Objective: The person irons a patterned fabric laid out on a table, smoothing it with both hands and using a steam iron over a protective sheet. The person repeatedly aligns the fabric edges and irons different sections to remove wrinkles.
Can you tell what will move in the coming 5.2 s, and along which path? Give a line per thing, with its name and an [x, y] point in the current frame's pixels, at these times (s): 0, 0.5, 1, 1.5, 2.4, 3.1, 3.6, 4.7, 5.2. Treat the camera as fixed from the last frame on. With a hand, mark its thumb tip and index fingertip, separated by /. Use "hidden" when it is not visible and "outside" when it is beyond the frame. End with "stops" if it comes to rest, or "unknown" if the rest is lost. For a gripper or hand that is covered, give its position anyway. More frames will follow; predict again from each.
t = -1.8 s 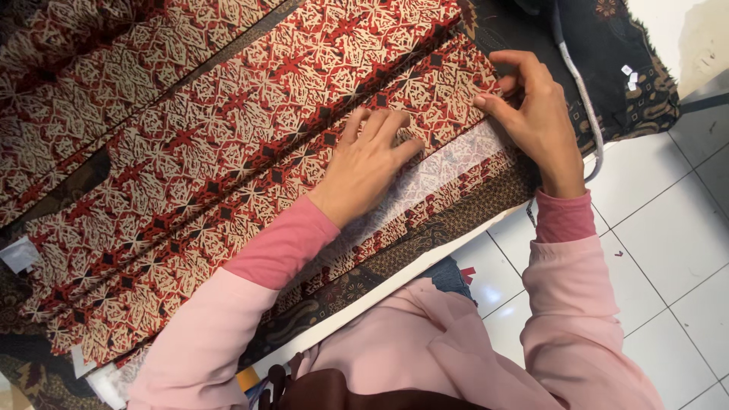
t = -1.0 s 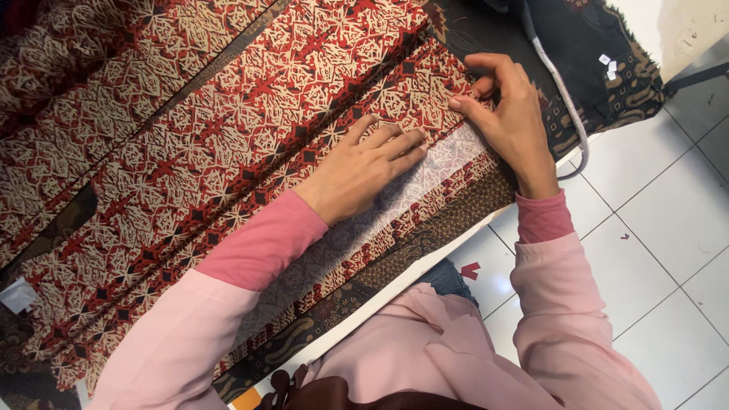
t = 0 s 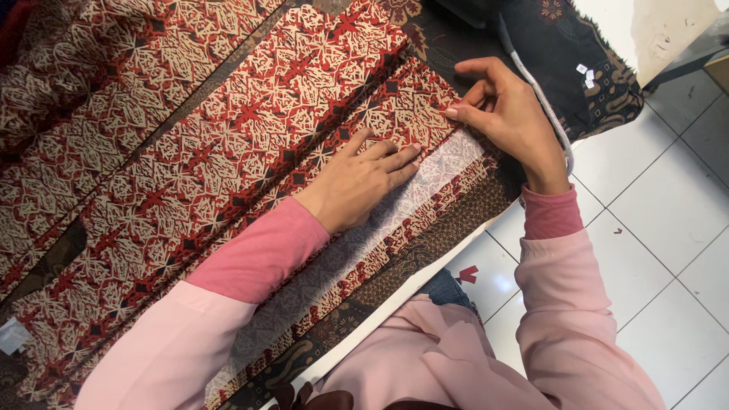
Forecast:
red and cream batik fabric panel: [256, 207] [259, 206] [259, 208] [262, 213] [260, 224] [243, 245] [242, 252] stops
steam iron with gray handle: [469, 9] [469, 9] [469, 9] [469, 9] [477, 41] [410, 123] [373, 152] [388, 136] [388, 138]
left hand: [366, 198]/[413, 163] [371, 200]/[409, 168] [374, 198]/[418, 163] [381, 194]/[417, 167] [386, 192]/[413, 166] [345, 221]/[319, 182] [320, 249]/[298, 214] [330, 255]/[299, 212] [330, 257]/[292, 214]
right hand: [451, 112]/[461, 72] [416, 179]/[407, 138] [417, 185]/[435, 135] [428, 172]/[464, 116] [492, 54]/[521, 25] [431, 144]/[412, 115] [401, 170]/[384, 137] [416, 155]/[400, 122] [420, 156]/[405, 126]

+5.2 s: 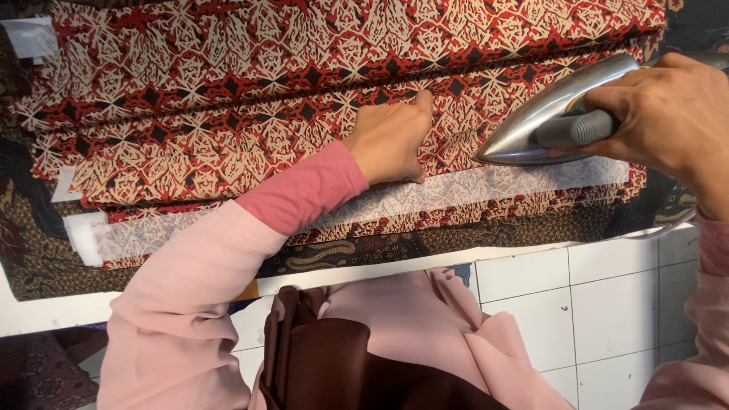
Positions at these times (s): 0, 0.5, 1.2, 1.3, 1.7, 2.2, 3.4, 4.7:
red and cream batik fabric panel: [336, 112] [334, 111] [331, 103] [329, 103] [327, 103] [319, 101] [289, 94] [266, 94]
steam iron with gray handle: [583, 116] [532, 132] [528, 125] [526, 125] [525, 124] [466, 138] [438, 140] [372, 164]
left hand: [416, 181]/[414, 112] [406, 177]/[405, 110] [358, 181]/[360, 120] [359, 179]/[359, 118] [354, 175]/[354, 111] [343, 163]/[346, 95] [283, 181]/[268, 117] [207, 194]/[198, 134]
right hand: [575, 154]/[590, 117] [522, 160]/[550, 134] [521, 157]/[536, 121] [517, 158]/[534, 121] [516, 157]/[532, 121] [469, 167]/[495, 135] [443, 156]/[461, 127] [373, 184]/[410, 152]

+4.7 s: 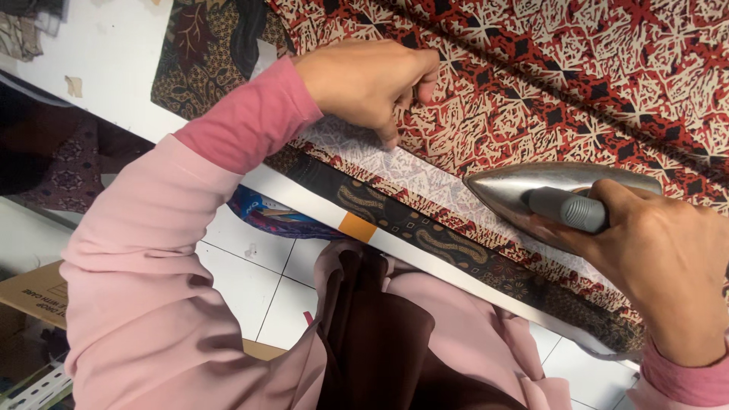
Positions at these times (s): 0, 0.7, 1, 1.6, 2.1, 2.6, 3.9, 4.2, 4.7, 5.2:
red and cream batik fabric panel: [513, 91] [504, 83] [502, 81] [497, 83] [480, 73] [479, 70] [572, 133] [633, 163] [568, 159] [582, 167]
steam iron with gray handle: [569, 207] [563, 206] [559, 206] [500, 192] [490, 190] [488, 189] [427, 143] [514, 178] outside outside
left hand: [389, 146]/[419, 90] [391, 144]/[411, 84] [389, 143]/[411, 83] [360, 125]/[379, 71] [334, 115]/[349, 59] [332, 120]/[347, 61] [325, 47]/[319, 23] [360, 124]/[358, 110] [344, 158]/[349, 144] [349, 121]/[347, 108]
right hand: [543, 222]/[603, 215] [539, 219]/[597, 214] [532, 220]/[589, 206] [473, 195]/[533, 181] [471, 196]/[530, 181] [472, 193]/[528, 177] [378, 135]/[416, 124] [444, 163]/[452, 157] outside outside

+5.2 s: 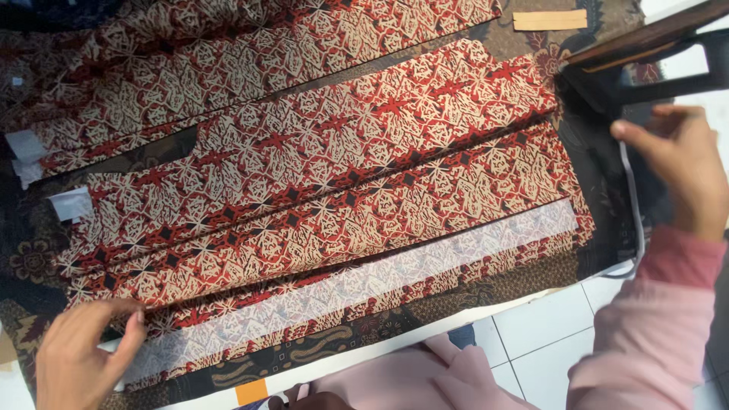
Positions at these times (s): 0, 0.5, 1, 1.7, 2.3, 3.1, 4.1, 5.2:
red and cream batik fabric panel: [336, 205] [313, 211] [308, 236] stops
green and steel tumbler: hidden hidden hidden outside [396, 329] [525, 409] outside outside
left hand: [140, 318]/[132, 311] [78, 237]/[68, 229] [85, 243]/[73, 223] [229, 209]/[134, 127] [405, 360]/[391, 328] [301, 320]/[285, 302] [283, 293]/[269, 279] [298, 269]/[293, 255]
right hand: [609, 122]/[641, 102] [486, 85]/[482, 76] outside outside [351, 332]/[424, 243] outside outside outside

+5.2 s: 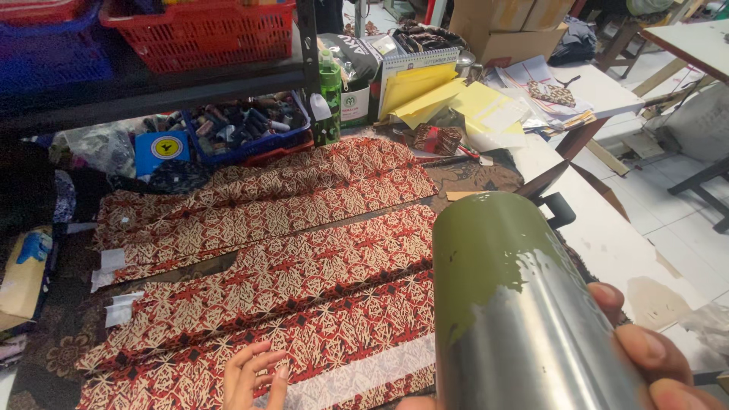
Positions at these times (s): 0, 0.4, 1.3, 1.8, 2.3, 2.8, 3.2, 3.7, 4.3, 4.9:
green and steel tumbler: [524, 317] [519, 309] [522, 309] [518, 306] [517, 307] [518, 308] [519, 310] [517, 317] [457, 347] [367, 310]
left hand: [281, 369]/[278, 355] [282, 370]/[278, 356] [284, 368]/[282, 353] [285, 369]/[283, 355] [290, 370]/[289, 355] [300, 370]/[298, 352] [311, 359]/[310, 340] [336, 352]/[333, 337] [333, 398]/[298, 342] [379, 352]/[352, 293]
right hand: [637, 360]/[616, 270] [638, 352]/[612, 268] [624, 341]/[599, 272] [633, 350]/[603, 284] [611, 346]/[584, 288] [600, 346]/[574, 295] [594, 346]/[569, 300] [604, 344]/[577, 304] [580, 373]/[537, 334] [352, 360]/[393, 277]

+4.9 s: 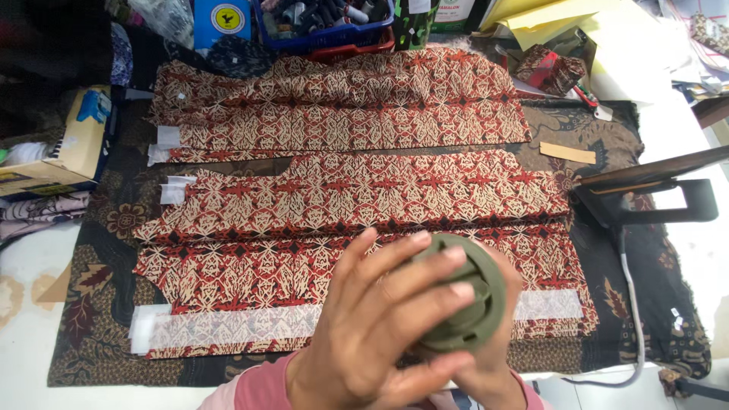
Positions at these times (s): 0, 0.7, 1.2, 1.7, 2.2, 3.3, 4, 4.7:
red and cream batik fabric panel: [364, 245] [364, 245] [364, 245] [373, 243] [393, 234] [396, 238] [399, 231] [416, 226]
green and steel tumbler: [456, 294] [523, 64] hidden hidden hidden hidden hidden hidden
left hand: [472, 360]/[460, 284] [401, 300]/[406, 257] [367, 359]/[378, 345] [371, 334]/[377, 321] [369, 292]/[371, 285] [481, 281]/[474, 250] [483, 283]/[478, 253] [493, 276]/[531, 275]
right hand: [418, 332]/[486, 255] [503, 84]/[559, 27] unknown

